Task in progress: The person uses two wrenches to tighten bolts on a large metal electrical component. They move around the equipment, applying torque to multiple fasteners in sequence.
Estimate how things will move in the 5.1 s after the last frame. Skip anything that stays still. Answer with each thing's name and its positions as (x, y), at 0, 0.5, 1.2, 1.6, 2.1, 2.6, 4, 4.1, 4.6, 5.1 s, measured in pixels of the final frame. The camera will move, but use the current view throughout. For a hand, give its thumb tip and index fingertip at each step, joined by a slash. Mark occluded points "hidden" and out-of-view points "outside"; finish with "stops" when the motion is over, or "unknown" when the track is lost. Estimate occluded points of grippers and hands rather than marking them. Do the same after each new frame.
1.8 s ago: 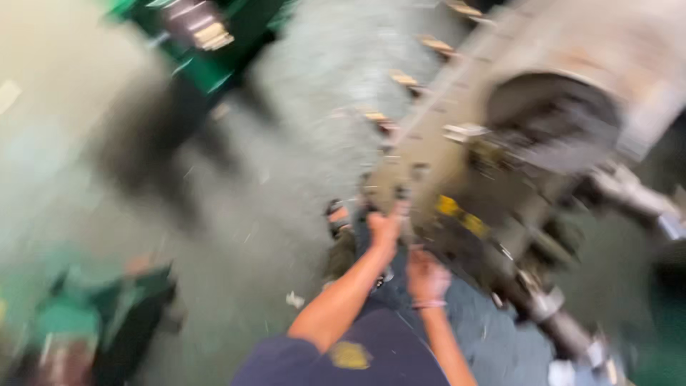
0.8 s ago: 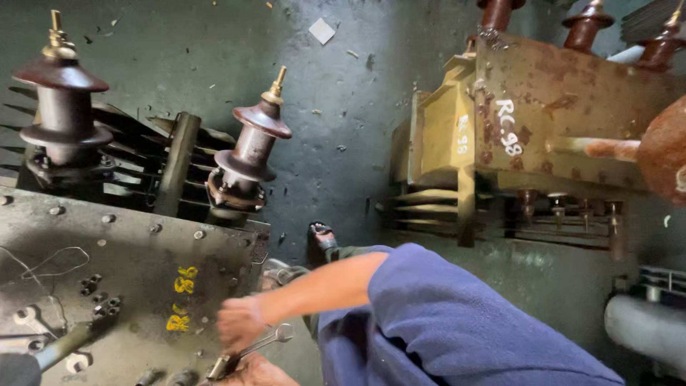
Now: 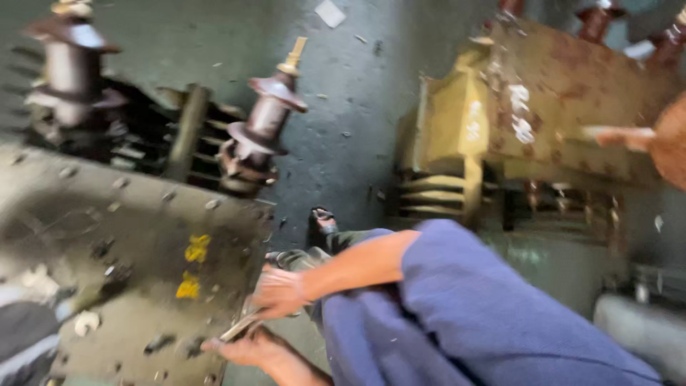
long double-ended ring wrench: (253, 316) (261, 305) (187, 250) (232, 255) (218, 266) (207, 244) (267, 260) (274, 261) (278, 271) (280, 274)
open-ended steel wrench: hidden hidden (274, 286) (269, 285) (266, 284) (267, 277) (270, 284) (271, 283) (291, 257) (289, 235)
left hand: (208, 340)/(214, 321) (214, 333)/(233, 318) (220, 305)/(231, 301) (213, 305)/(216, 305) (208, 303)/(216, 295) (209, 290)/(224, 283) (215, 300)/(221, 295) (219, 303)/(225, 292) (275, 271)/(276, 261) (259, 276)/(260, 283)
right hand: (233, 320)/(245, 298) (250, 307)/(260, 287) (226, 276)/(217, 271) (234, 275)/(239, 251) (226, 286)/(227, 267) (226, 261)/(226, 241) (260, 261)/(271, 248) (271, 252)/(285, 241) (308, 258)/(297, 245) (302, 242)/(303, 243)

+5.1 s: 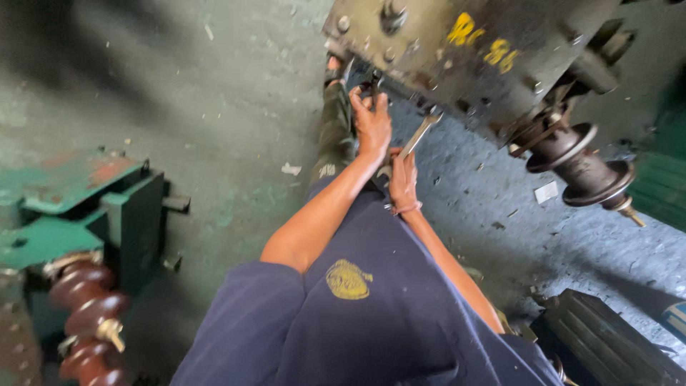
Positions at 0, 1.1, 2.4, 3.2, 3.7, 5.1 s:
long double-ended ring wrench: (376, 120) (374, 134) (381, 165) (383, 130) (388, 135) (476, 161)
open-ended steel wrench: (414, 142) (430, 147) (357, 104) (435, 82) (436, 92) (455, 133)
left hand: (384, 97)/(371, 94) (379, 77)/(384, 76) (380, 121)/(387, 127) (390, 143)/(402, 141) (397, 148)/(406, 150) (496, 176)/(496, 170)
right hand: (404, 154)/(398, 151) (440, 147)/(433, 171) (329, 104)/(329, 131) (447, 84)/(461, 111) (440, 92)/(451, 124) (450, 161)/(448, 169)

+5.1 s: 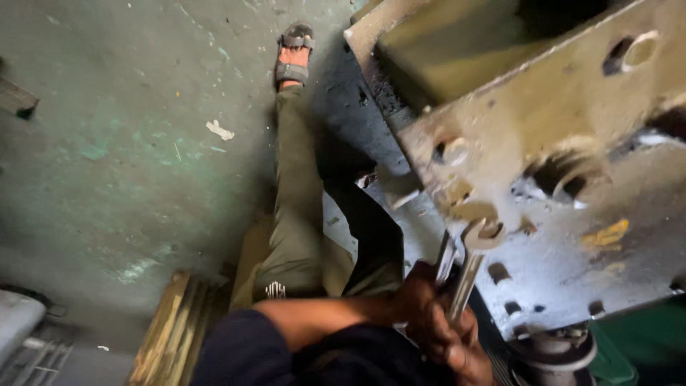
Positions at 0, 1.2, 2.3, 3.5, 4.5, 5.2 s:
long double-ended ring wrench: (445, 263) (395, 174) (384, 274) (571, 310) (496, 294) (479, 254)
open-ended steel wrench: (465, 284) (442, 226) (463, 304) (410, 235) (389, 236) (380, 234)
left hand: (457, 295)/(460, 286) (398, 190)/(399, 191) (362, 308)/(352, 292) (419, 232)/(435, 207) (436, 204)/(439, 192) (455, 182)/(441, 175)
right hand: (447, 334)/(430, 317) (444, 250)/(431, 287) (447, 314)/(437, 319) (580, 313)/(537, 287) (482, 283)/(503, 277) (475, 258)/(469, 243)

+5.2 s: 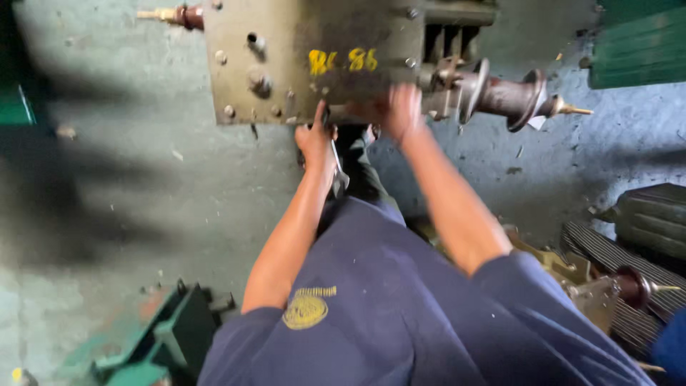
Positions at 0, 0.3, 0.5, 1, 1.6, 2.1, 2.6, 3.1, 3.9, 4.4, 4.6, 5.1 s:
long double-ended ring wrench: (375, 112) (376, 95) (364, 151) (376, 84) (369, 141) (379, 122) (377, 78) (361, 67) (378, 152) (365, 80) (355, 79) (373, 123)
open-ended steel wrench: (337, 161) (330, 155) (331, 156) (329, 150) (338, 147) (335, 144) (326, 149) (291, 146) (311, 170) (325, 160) (319, 165) (316, 162)
left hand: (322, 106)/(321, 111) (314, 98)/(317, 109) (311, 96)/(316, 105) (315, 93)/(313, 99) (315, 85)/(313, 88) (315, 85)/(318, 94) (313, 96)/(311, 98) (275, 86)/(289, 99) (296, 123)/(302, 140) (306, 120)/(304, 130) (301, 107)/(300, 114) (296, 93)/(302, 101)
right hand: (369, 116)/(371, 114) (354, 111)/(367, 113) (352, 116)/(361, 118) (346, 112)/(362, 110) (345, 113)/(357, 116) (351, 108)/(365, 111) (344, 86)/(353, 80) (349, 87)/(369, 66) (364, 145)/(387, 149) (362, 97)/(396, 68) (357, 100)/(385, 79) (366, 123)/(385, 118)

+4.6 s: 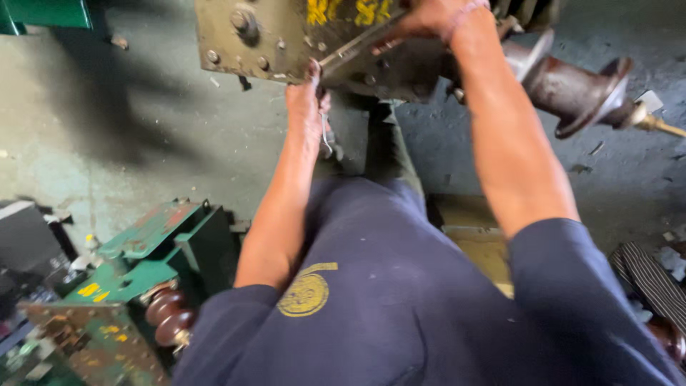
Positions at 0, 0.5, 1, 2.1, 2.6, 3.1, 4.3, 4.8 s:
long double-ended ring wrench: (381, 32) (396, 90) (381, 15) (416, 25) (401, 3) hidden (479, 91) (418, 137)
open-ended steel wrench: (326, 129) (324, 124) (321, 120) (333, 100) (324, 110) (309, 98) (398, 114) (398, 114)
left hand: (313, 58)/(315, 66) (312, 40)/(318, 50) (312, 58)/(311, 61) (329, 23)/(332, 37) (315, 42)/(315, 51) (298, 40)/(307, 47) (392, 62)/(399, 65) (395, 61)/(395, 69)
right hand: (378, 60)/(420, 36) (386, 89)/(412, 86) (373, 43)/(407, 1) (399, 53)/(435, 36) (374, 25)/outside unknown

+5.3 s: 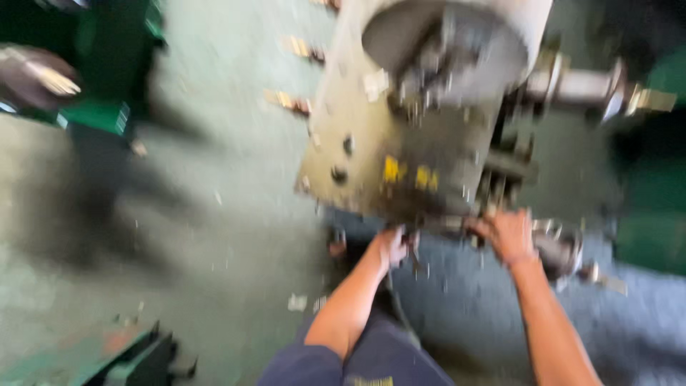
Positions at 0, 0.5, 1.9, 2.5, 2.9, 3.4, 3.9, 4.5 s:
long double-ended ring wrench: (482, 225) (467, 283) (482, 220) (416, 162) (464, 218) (421, 179) (416, 168) (408, 154)
open-ended steel wrench: (415, 255) (396, 266) hidden (389, 233) (392, 239) hidden hidden hidden
left hand: (415, 211)/(419, 217) (415, 225)/(413, 232) (410, 218)/(394, 211) (385, 208)/(364, 209) (393, 219)/(368, 211) (408, 225)/(382, 217) (385, 223)/(360, 215) (394, 224)/(362, 219)
right hand: (461, 236)/(478, 231) (457, 266)/(458, 284) (445, 228)/(466, 226) (420, 188)/(436, 161) (451, 215)/(474, 216) (430, 190)/(437, 161) (441, 163)/(451, 146) (422, 148)/(441, 119)

